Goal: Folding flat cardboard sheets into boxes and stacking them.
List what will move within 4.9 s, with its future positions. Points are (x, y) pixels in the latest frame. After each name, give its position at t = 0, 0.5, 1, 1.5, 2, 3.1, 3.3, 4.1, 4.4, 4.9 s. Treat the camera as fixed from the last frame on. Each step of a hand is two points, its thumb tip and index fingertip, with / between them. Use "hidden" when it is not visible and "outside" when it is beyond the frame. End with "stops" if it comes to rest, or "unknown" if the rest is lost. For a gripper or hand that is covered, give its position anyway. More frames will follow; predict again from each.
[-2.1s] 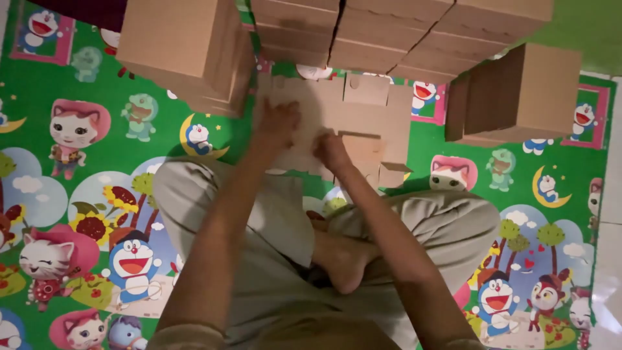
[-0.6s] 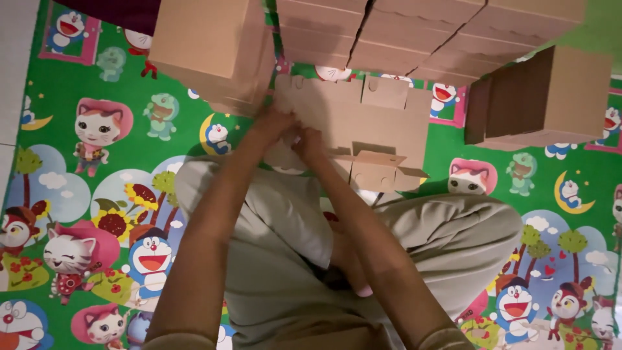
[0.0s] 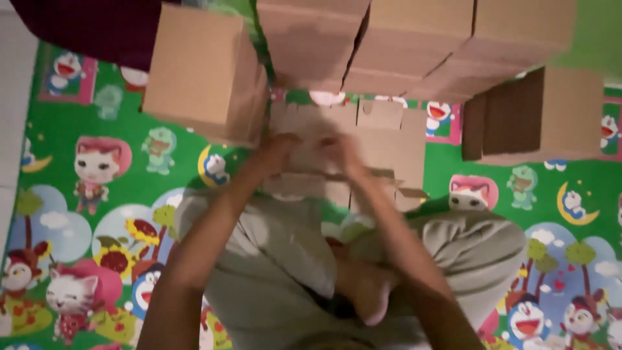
left hand: (283, 157)/(299, 142) (360, 132)/(373, 95) (361, 140)/(370, 128) (352, 153)/(354, 142) (353, 155)/(359, 140) (356, 159)/(365, 144) (343, 128)/(344, 115) (315, 156)/(320, 134) (314, 172)/(319, 143) (317, 149)/(322, 141)
right hand: (321, 150)/(321, 148) (412, 130)/(417, 99) (410, 150)/(414, 104) (405, 147)/(401, 127) (410, 145)/(417, 125) (372, 155)/(369, 125) (369, 152)/(361, 126) (364, 152)/(357, 125) (342, 154)/(353, 125) (315, 154)/(311, 121)

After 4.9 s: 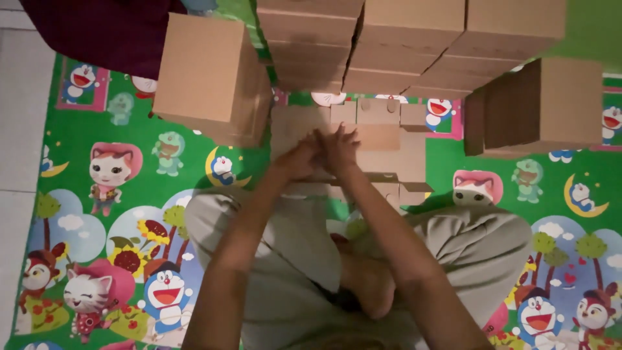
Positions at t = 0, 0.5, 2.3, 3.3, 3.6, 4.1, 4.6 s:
brown die-cut cardboard box blank: (348, 150) (350, 150) (356, 160) (414, 167) (371, 182) (351, 228) (354, 222)
left hand: (326, 156)/(331, 147) (291, 113)/(286, 110) (289, 153)/(296, 149) (448, 187)/(455, 181) (380, 233)/(360, 218) (369, 267)/(371, 252) (398, 299)/(381, 268)
right hand: (324, 160)/(320, 127) (334, 156)/(313, 126) (291, 138)/(305, 118) (411, 215)/(424, 216) (413, 255)/(415, 258) (395, 267)/(393, 270) (388, 280)/(393, 285)

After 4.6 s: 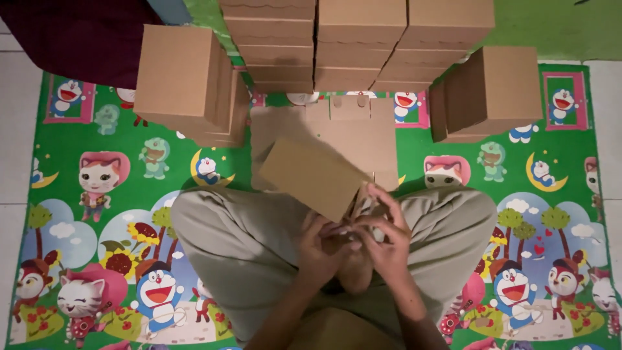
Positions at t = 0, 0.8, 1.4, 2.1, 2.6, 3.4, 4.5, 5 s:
brown die-cut cardboard box blank: (319, 179) (337, 171) (299, 148) (300, 146) (311, 151) (310, 145) (313, 159) (316, 158)
left hand: (363, 243)/(347, 220) (360, 230)/(360, 219) (290, 203)/(291, 205) (347, 193)/(341, 187) (353, 201)/(345, 192) (353, 140)/(329, 137) (346, 170)/(341, 164) (352, 186)/(340, 181)
right hand: (350, 223)/(354, 226) (360, 239)/(365, 230) (379, 213)/(380, 194) (357, 180)/(360, 181) (355, 198)/(354, 196) (341, 180)/(343, 175) (348, 176)/(348, 173) (349, 173)/(354, 172)

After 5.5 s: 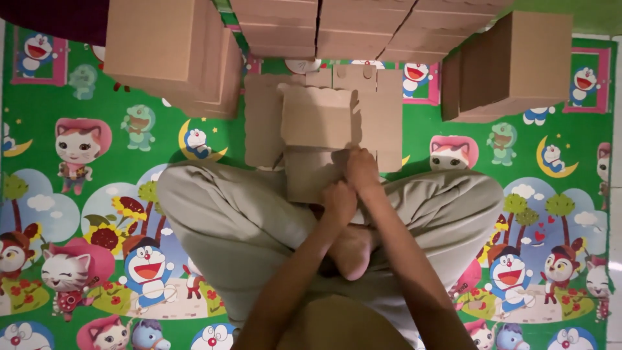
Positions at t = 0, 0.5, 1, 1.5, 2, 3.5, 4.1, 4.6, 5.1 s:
brown die-cut cardboard box blank: (319, 144) (316, 147) (310, 143) (329, 146) (334, 144) (319, 138) (318, 138) (324, 138) (333, 123)
left hand: (351, 190)/(348, 198) (347, 200)/(345, 209) (369, 210)/(349, 176) (328, 199)/(329, 180) (359, 187)/(355, 184) (344, 162)/(349, 155) (346, 162)/(352, 156) (351, 172)/(354, 165) (349, 157)/(351, 166)
right hand: (354, 157)/(356, 158) (352, 159)/(353, 161) (352, 143)/(354, 143) (383, 136)/(389, 135) (366, 174)/(374, 182) (353, 170)/(353, 167) (348, 172)/(349, 168) (356, 168)/(375, 172) (381, 173)/(380, 174)

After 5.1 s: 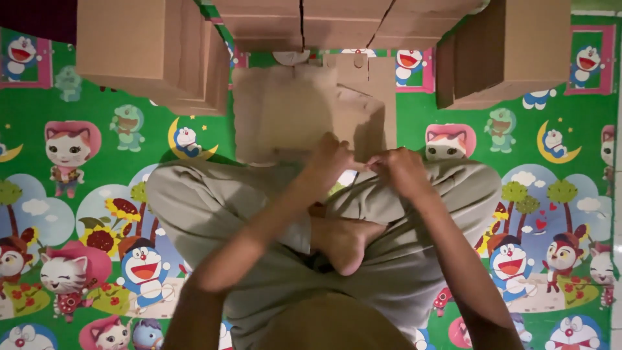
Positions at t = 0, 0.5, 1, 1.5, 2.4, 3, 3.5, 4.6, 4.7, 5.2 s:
brown die-cut cardboard box blank: (323, 119) (323, 119) (324, 116) (313, 116) (321, 117) (325, 116) (334, 118) (314, 158) (312, 158) (315, 163)
left hand: (340, 153)/(342, 163) (335, 156)/(326, 164) (336, 148)/(329, 159) (290, 156)/(301, 124) (289, 134)/(288, 125) (314, 123)/(294, 106) (303, 124)/(279, 111) (339, 134)/(334, 123) (335, 134)/(330, 122) (338, 144)/(332, 130)
right hand: (374, 168)/(373, 169) (360, 177)/(359, 181) (360, 173)/(359, 174) (328, 166)/(343, 141) (356, 120)/(358, 122) (344, 115)/(356, 111) (380, 114)/(390, 94) (353, 151)/(343, 125) (353, 149)/(343, 127) (338, 136)/(344, 117)

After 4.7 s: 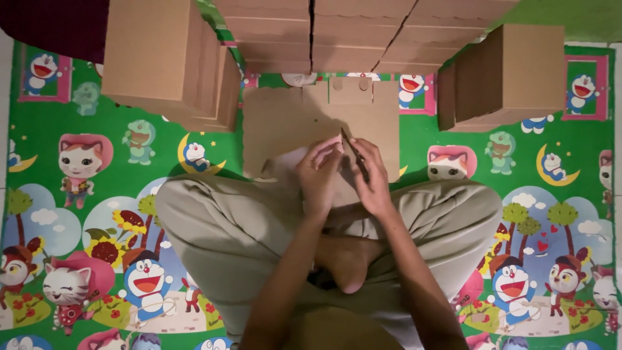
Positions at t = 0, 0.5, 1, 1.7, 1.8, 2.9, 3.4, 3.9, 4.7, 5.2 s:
brown die-cut cardboard box blank: (319, 173) (322, 177) (322, 178) (323, 180) (322, 179) (322, 176) (321, 171) (320, 163) (307, 147) (309, 148)
left hand: (342, 150)/(337, 138) (344, 160)/(339, 146) (348, 158)/(343, 147) (353, 154)/(342, 146) (353, 155)/(342, 146) (349, 149)/(346, 145) (348, 152)/(346, 146) (275, 182)/(265, 168) (315, 204)/(280, 184) (320, 212)/(314, 210)
right hand: (358, 165)/(349, 143) (344, 152)/(350, 134) (343, 149)/(342, 131) (348, 152)/(351, 138) (351, 151)/(352, 142) (352, 147)/(348, 132) (352, 145)/(349, 124) (350, 130)/(345, 114) (318, 204)/(324, 202) (331, 198)/(332, 200)

